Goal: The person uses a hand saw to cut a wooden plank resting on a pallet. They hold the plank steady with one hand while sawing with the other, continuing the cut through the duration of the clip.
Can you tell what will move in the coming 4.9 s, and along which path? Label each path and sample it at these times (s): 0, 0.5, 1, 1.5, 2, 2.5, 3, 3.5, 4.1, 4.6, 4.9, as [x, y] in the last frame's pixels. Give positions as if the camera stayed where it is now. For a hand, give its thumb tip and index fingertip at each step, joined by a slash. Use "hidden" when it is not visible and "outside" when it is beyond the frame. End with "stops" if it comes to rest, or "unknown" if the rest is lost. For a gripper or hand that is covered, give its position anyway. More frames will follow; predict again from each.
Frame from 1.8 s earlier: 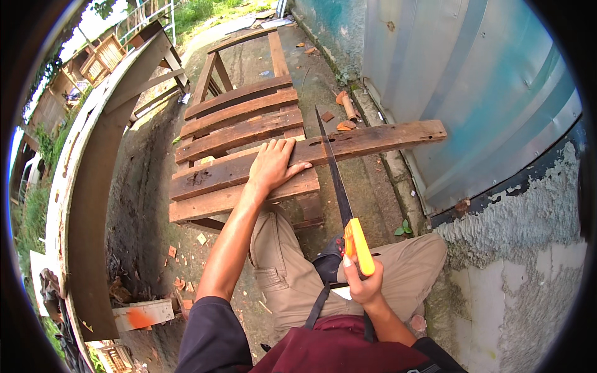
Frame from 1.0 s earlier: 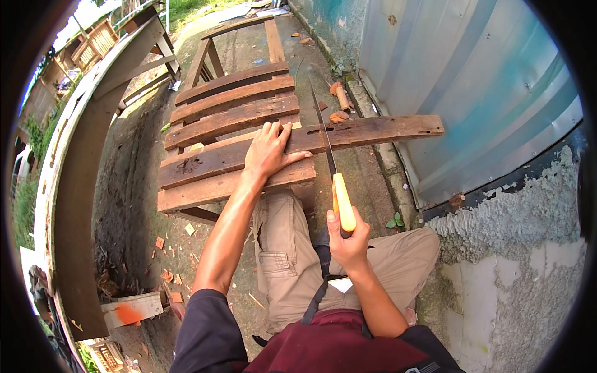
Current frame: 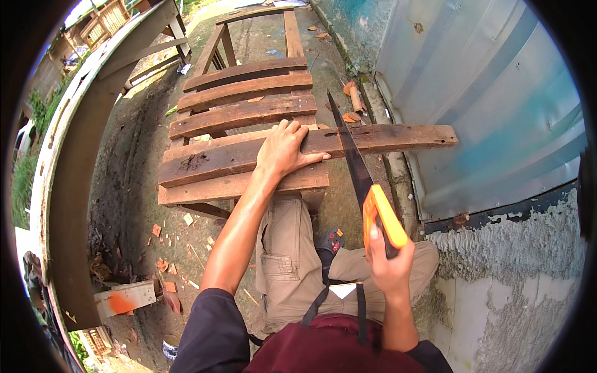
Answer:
hand saw with yellow-orange handle: [362, 177] [369, 202] [369, 212] [367, 216] [363, 200] [361, 193] [363, 186] [360, 178] [360, 192] [355, 167] [355, 160]
long dark-stained wooden plank: [310, 145] [317, 146] [315, 146] [324, 145] [323, 143] [324, 144] [318, 143] [315, 144] [313, 145] [321, 148] [319, 145]
left hand: [326, 156]/[305, 130] [325, 160]/[301, 133] [323, 161]/[303, 132] [321, 159]/[299, 129] [313, 159]/[295, 129] [317, 160]/[296, 132] [322, 158]/[299, 131] stops
right hand: [370, 229]/[367, 228] [373, 247]/[370, 239] [371, 263]/[370, 256] [364, 264]/[366, 263] [354, 261]/[362, 248] [355, 252]/[362, 249] [362, 239]/[365, 242] [361, 230]/[364, 230] [361, 246]/[362, 245] [353, 209]/[351, 210] [351, 206]/[351, 210]

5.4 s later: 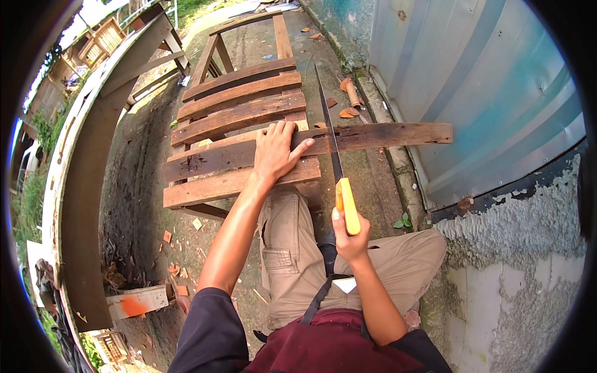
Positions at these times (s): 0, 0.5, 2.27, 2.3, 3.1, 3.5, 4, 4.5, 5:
hand saw with yellow-orange handle: [337, 166] [336, 176] [338, 201] [338, 201] [336, 202] [334, 201] [339, 202] stops
left hand: [315, 147]/[291, 130] [305, 120]/[288, 118] [304, 158]/[292, 127] [305, 156]/[292, 127] [306, 157]/[290, 130] [302, 160]/[286, 132] [306, 158]/[288, 132] [295, 122]/[278, 127] [292, 125]/[283, 132]
right hand: [334, 211]/[334, 218] [332, 228]/[334, 234] [337, 259]/[341, 262] [336, 258]/[340, 261] [332, 253]/[333, 255] [332, 254]/[335, 257] [338, 256]/[341, 261] stops

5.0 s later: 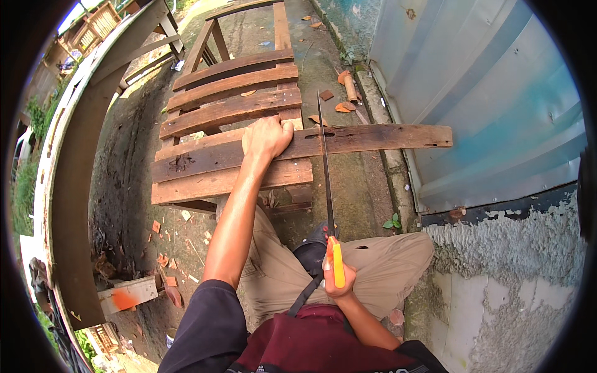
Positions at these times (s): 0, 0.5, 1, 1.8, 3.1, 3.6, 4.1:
hand saw with yellow-orange handle: [329, 208] [330, 196] [328, 171] [336, 209] [326, 215] [332, 205] [333, 221]
right hand: [327, 265]/[329, 269] [323, 253]/[327, 259] [324, 226]/[327, 235] [334, 264]/[334, 263] [321, 269]/[326, 275] [328, 249]/[331, 256] [329, 271]/[330, 271]

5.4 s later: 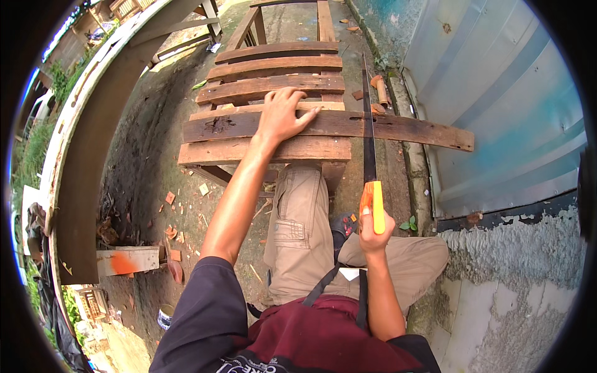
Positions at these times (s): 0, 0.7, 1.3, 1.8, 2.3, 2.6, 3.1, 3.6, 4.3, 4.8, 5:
hand saw with yellow-orange handle: [369, 162] [357, 161] [372, 159] [373, 154] [371, 159] [371, 160] [374, 155] [370, 197] [374, 132] [377, 161] [367, 152]
long dark-stained wooden plank: [328, 123] [326, 125] [338, 124] stops
left hand: [316, 112]/[299, 97] [271, 141]/[255, 112] [285, 137]/[271, 110] [282, 135]/[269, 108] [300, 113]/[285, 97] [322, 100]/[302, 104] [315, 104]/[302, 105] [311, 105]/[303, 108] stops
right hand: [364, 210]/[362, 216] [355, 211]/[352, 217] [363, 209]/[365, 221] [365, 204]/[367, 216] [360, 209]/[361, 217] [361, 217]/[368, 197] [370, 210]/[372, 197] [363, 249]/[364, 243] [370, 184]/[368, 196] [373, 215]/[369, 217] [359, 203]/[358, 211]

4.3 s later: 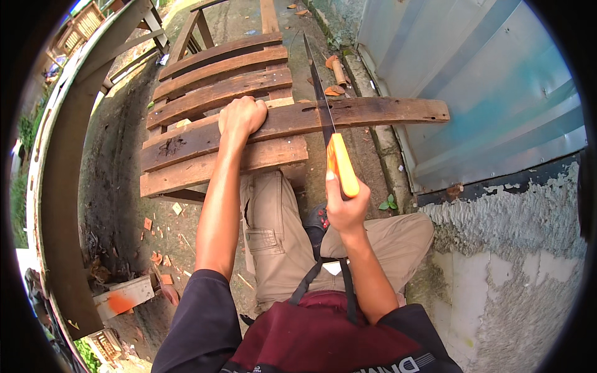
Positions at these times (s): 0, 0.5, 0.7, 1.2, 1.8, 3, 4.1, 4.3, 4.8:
hand saw with yellow-orange handle: [328, 125] [337, 156] [325, 148] [325, 123] [327, 145] [333, 195] [336, 179] [340, 178] [353, 178]
left hand: [258, 106]/[253, 110] [258, 106]/[252, 110] [255, 108]/[251, 109] [256, 105]/[251, 109] [256, 106]/[251, 111] [256, 106]/[251, 110] [287, 134]/[274, 103] [287, 127]/[271, 105] [288, 123]/[273, 97]
right hand: [333, 182]/[334, 194] [342, 214]/[338, 216] [325, 204]/[326, 211] [324, 178]/[326, 191] [326, 200]/[326, 208] [331, 249]/[332, 250] [336, 237]/[341, 228] [340, 250]/[350, 230] [366, 255]/[368, 230]

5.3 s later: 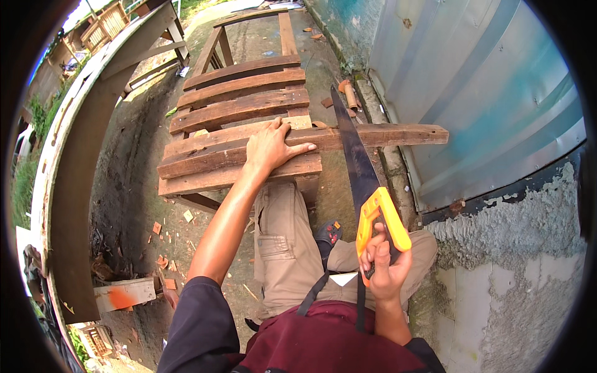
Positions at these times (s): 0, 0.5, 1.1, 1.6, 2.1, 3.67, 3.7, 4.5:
hand saw with yellow-orange handle: [364, 183] [365, 186] [360, 169] [333, 124] [333, 125] [334, 136] [337, 144] [348, 154]
long dark-stained wooden plank: [304, 142] [306, 139] [306, 140] [302, 142] [296, 144] [314, 160] [313, 161] [307, 159]
left hand: [313, 149]/[286, 130] [310, 146]/[282, 115] [312, 145]/[283, 114] [316, 147]/[286, 117] [316, 148]/[285, 116] [309, 173]/[281, 134] stops
right hand: [382, 246]/[377, 225] [383, 231]/[377, 217] [404, 163]/[394, 177] [337, 96]/[351, 112] [351, 108]/[362, 128] [330, 165]/[331, 177] [336, 180]/[338, 192] [357, 191]/[359, 204]

